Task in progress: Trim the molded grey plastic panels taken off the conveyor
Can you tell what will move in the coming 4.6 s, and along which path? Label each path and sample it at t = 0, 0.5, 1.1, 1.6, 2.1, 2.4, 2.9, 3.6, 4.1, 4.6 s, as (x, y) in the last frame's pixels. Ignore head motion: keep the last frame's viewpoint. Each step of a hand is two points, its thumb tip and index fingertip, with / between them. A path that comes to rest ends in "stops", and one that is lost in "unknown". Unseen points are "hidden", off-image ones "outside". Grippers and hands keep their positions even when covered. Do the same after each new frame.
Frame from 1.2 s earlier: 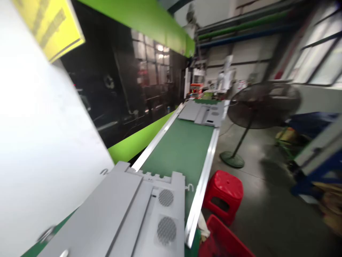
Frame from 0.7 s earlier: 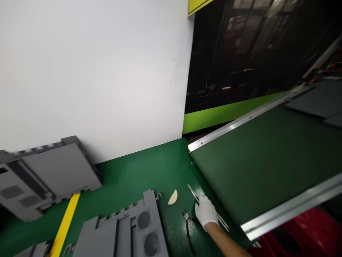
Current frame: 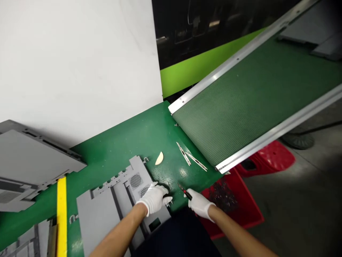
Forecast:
grey molded plastic panel: (122, 218) (124, 210) (125, 210) (125, 210) (124, 211) (124, 210) (124, 209) (130, 208) (123, 211) (127, 208)
red-handled side cutters: (186, 193) (178, 217) (178, 214) (177, 212) (176, 210) (176, 210) (177, 208) (174, 194) (151, 166) (151, 166)
left hand: (172, 198)/(168, 198) (178, 198)/(169, 200) (179, 197)/(169, 200) (178, 197)/(169, 199) (176, 196)/(169, 198) (174, 195)/(169, 198) (174, 193)/(170, 196) (153, 157)/(147, 163) (150, 158)/(151, 160) (150, 157)/(150, 159)
right hand: (192, 200)/(187, 198) (184, 228)/(180, 222) (180, 215)/(182, 220) (180, 218)/(180, 218) (182, 216)/(182, 215) (181, 217)/(181, 216) (181, 215)/(182, 216) (170, 192)/(173, 202) (148, 167)/(154, 175) (148, 167)/(155, 175)

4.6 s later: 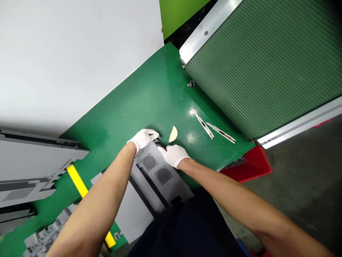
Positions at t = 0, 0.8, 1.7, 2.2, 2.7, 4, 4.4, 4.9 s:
grey molded plastic panel: (143, 188) (142, 190) (139, 189) hidden hidden (153, 208) (152, 203) (144, 184)
red-handled side cutters: (162, 146) (162, 145) (224, 188) (221, 180) (202, 187) (194, 178) (203, 177) (208, 178)
left hand: (159, 136)/(159, 138) (159, 136)/(158, 138) (170, 200)/(169, 185) unknown
right hand: (158, 149)/(167, 155) (157, 146)/(167, 153) (226, 188)/(221, 201) (219, 181)/(216, 193) (200, 189)/(205, 194) (193, 182)/(197, 183) (203, 180)/(205, 184) (209, 181)/(206, 190)

